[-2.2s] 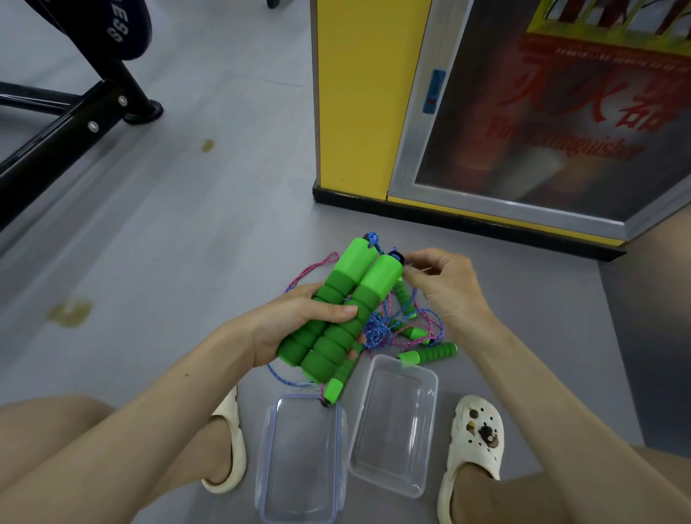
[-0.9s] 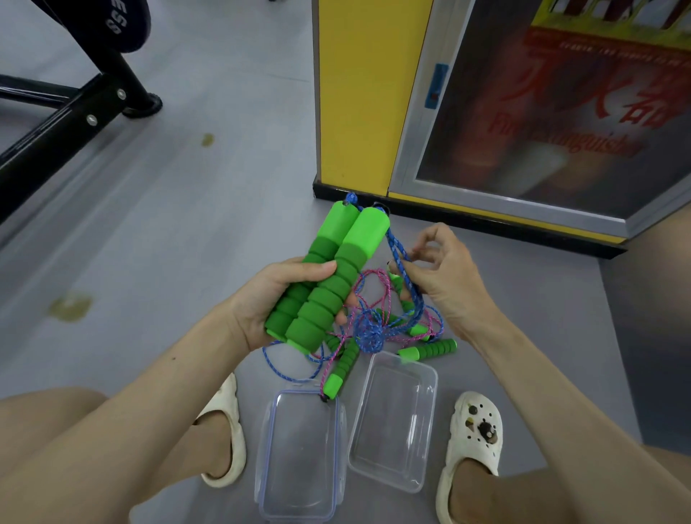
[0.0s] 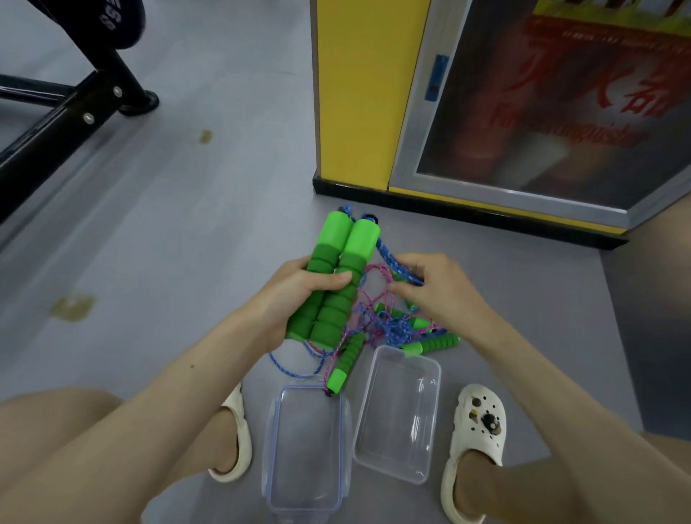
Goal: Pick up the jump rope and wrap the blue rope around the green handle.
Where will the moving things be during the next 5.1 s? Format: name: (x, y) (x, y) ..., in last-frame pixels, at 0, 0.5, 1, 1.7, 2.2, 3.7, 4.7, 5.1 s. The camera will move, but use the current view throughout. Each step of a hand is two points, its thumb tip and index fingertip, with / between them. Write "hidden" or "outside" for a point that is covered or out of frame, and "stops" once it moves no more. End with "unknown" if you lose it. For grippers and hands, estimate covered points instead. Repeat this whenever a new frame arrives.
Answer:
blue jump rope with green handles: (336, 280) (336, 279) (348, 269) (364, 266) (397, 270) (361, 278) (341, 278) (347, 267)
left hand: (353, 280)/(356, 275) (354, 280)/(351, 272) (360, 292)/(347, 274) (350, 295)/(344, 264) (378, 314)/(376, 258) (380, 286)/(378, 277) (356, 294)/(344, 289) (358, 287)/(346, 277)
right hand: (385, 283)/(382, 275) (413, 265)/(405, 253) (380, 279)/(369, 272) (366, 280)/(363, 291) (384, 246)/(384, 268) (374, 263)/(380, 282) (390, 315)/(399, 337) (381, 295)/(377, 286)

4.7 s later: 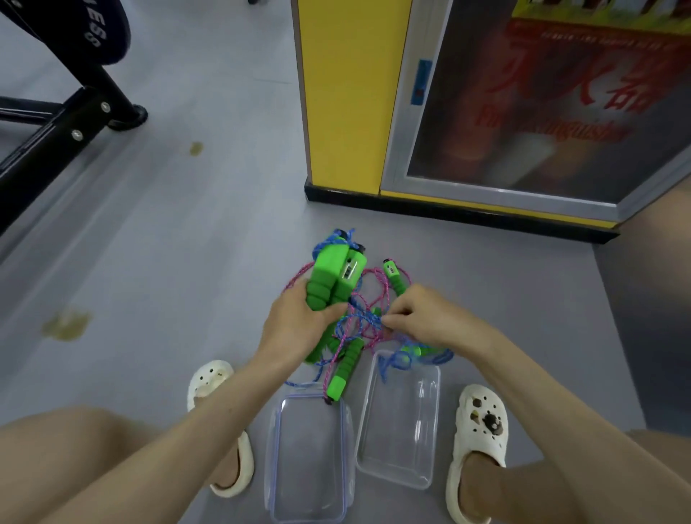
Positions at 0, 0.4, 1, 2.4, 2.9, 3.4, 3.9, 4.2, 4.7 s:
blue jump rope with green handles: (333, 286) (338, 276) (342, 275) (367, 284) (352, 270) (345, 258) (346, 256) (349, 264) (365, 275)
left hand: (348, 302)/(336, 297) (350, 295)/(337, 285) (341, 286)/(330, 264) (378, 302)/(378, 292) (357, 296)/(356, 275) (343, 276)/(330, 247) (313, 303)/(316, 261) (298, 290)/(316, 253) (363, 263)/(353, 251)
right hand: (384, 321)/(393, 343) (373, 302)/(369, 293) (355, 295)/(351, 323) (390, 244)/(357, 284) (383, 290)/(377, 280) (367, 291)/(371, 303) (368, 282)/(360, 290) (353, 275)/(352, 291) (387, 251)/(389, 285)

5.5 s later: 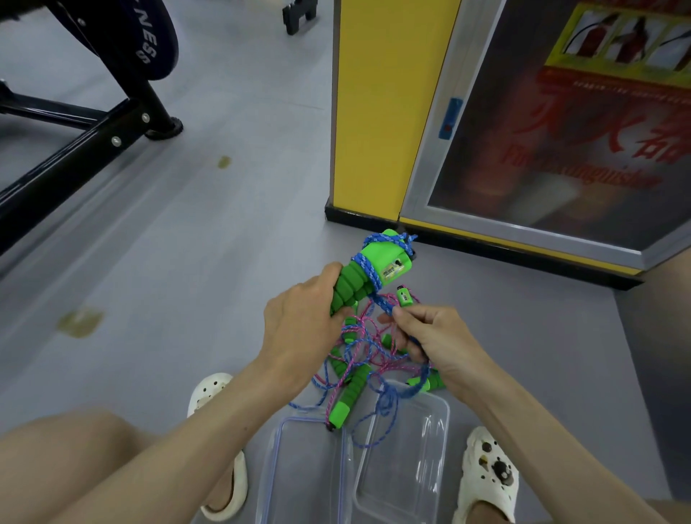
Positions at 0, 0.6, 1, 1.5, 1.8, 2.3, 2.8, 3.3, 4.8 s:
blue jump rope with green handles: (362, 276) (386, 297) (399, 300) (370, 270) (373, 273) (379, 276) (405, 299) (380, 308) (384, 294)
left hand: (354, 292)/(338, 264) (345, 313)/(365, 280) (385, 285)/(376, 276) (372, 304)/(365, 280) (369, 305)/(359, 274) (349, 313)/(350, 277) (408, 337)/(388, 285) (392, 310)/(391, 306) (374, 337)/(382, 258)
right hand: (393, 308)/(384, 334) (389, 282)/(388, 328) (412, 275)/(419, 319) (394, 303)/(388, 311) (395, 305)/(386, 322) (401, 294)/(399, 333) (412, 279)/(413, 316) (405, 289)/(391, 334) (390, 310)/(381, 324)

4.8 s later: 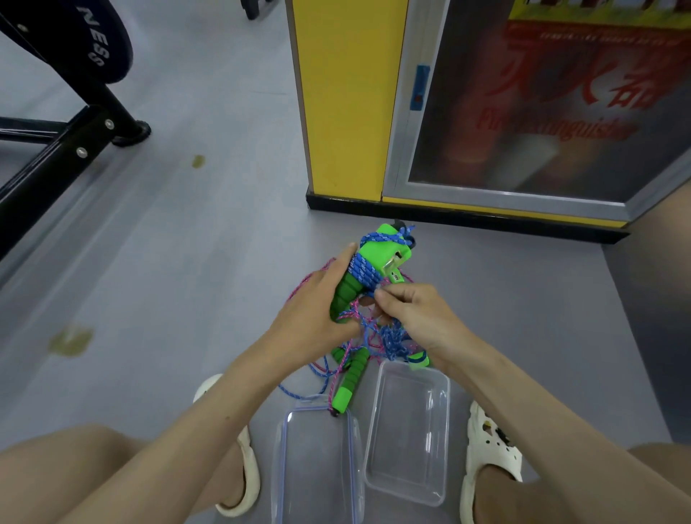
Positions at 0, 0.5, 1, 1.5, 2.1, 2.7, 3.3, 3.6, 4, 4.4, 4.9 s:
blue jump rope with green handles: (364, 276) (362, 280) (354, 275) (372, 272) (343, 269) (351, 269) (366, 277) (369, 278) (386, 277) (363, 297) (289, 250)
left hand: (360, 319)/(358, 238) (355, 312)/(352, 235) (322, 322)/(334, 248) (371, 294)/(345, 256) (352, 301)/(343, 276) (339, 291)/(323, 239) (312, 328)/(331, 267) (313, 318)/(332, 261) (381, 317)/(368, 266) (380, 307)/(376, 305) (310, 259)/(297, 251)
right hand: (372, 290)/(363, 306) (363, 310)/(364, 313) (369, 286)/(364, 308) (375, 272)/(383, 298) (368, 297)/(368, 309) (359, 312)/(366, 323) (371, 301)/(365, 319) (370, 302)/(360, 309) (382, 268)/(378, 296) (369, 287)/(373, 332) (399, 352)/(399, 353)

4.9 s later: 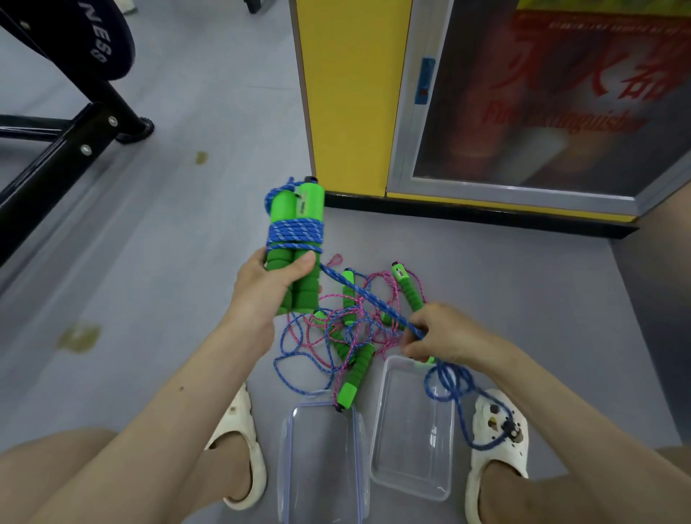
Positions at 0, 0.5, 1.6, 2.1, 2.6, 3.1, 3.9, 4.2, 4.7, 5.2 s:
blue jump rope with green handles: (294, 247) (277, 258) (349, 280) (353, 280) (375, 279) (385, 279) (353, 261) (360, 262) (377, 277) (390, 275)
left hand: (315, 257)/(302, 249) (300, 264)/(277, 254) (365, 300)/(346, 269) (349, 295)/(327, 262) (375, 327)/(363, 255) (396, 315)/(368, 252) (355, 290)/(336, 254) (350, 289)/(335, 244) (324, 318)/(340, 263) (386, 326)/(381, 263)
right hand: (405, 350)/(405, 350) (409, 356)/(417, 325) (377, 292)/(376, 314) (360, 311)/(362, 331) (382, 298)/(388, 328) (383, 276)/(394, 311) (372, 297)/(373, 314) (363, 301)/(371, 316) (376, 294)/(375, 322) (386, 266)/(398, 309)

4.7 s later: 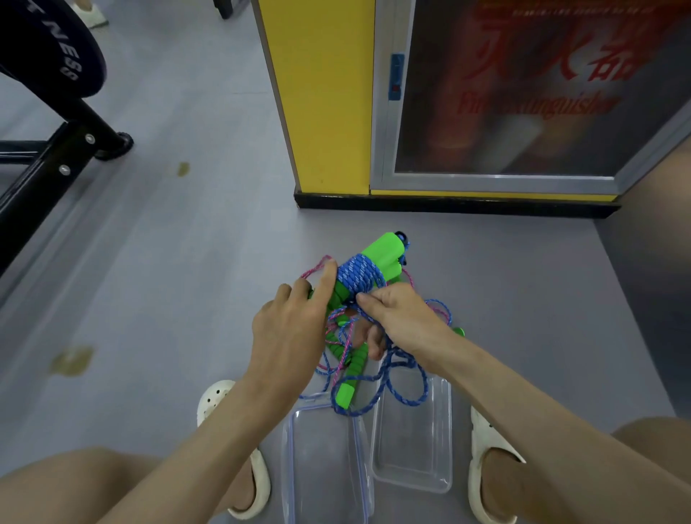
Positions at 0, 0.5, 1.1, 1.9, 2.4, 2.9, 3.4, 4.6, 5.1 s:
blue jump rope with green handles: (357, 278) (369, 276) (341, 273) (356, 283) (374, 279) (338, 300) (291, 264) (276, 261) (266, 264)
left hand: (309, 323)/(319, 267) (369, 326)/(359, 264) (353, 301)/(341, 280) (335, 333)/(325, 285) (378, 328)/(363, 268) (360, 300)/(354, 307) (317, 267)/(290, 270) (307, 263)/(265, 263) (294, 264)/(253, 267)
right hand: (356, 295)/(357, 323) (364, 266)/(379, 308) (355, 270)/(364, 317) (337, 307)/(355, 335) (355, 276)/(374, 311) (340, 310)/(352, 337) (365, 318)/(374, 311) (424, 278)/(416, 274) (428, 276)/(426, 289)

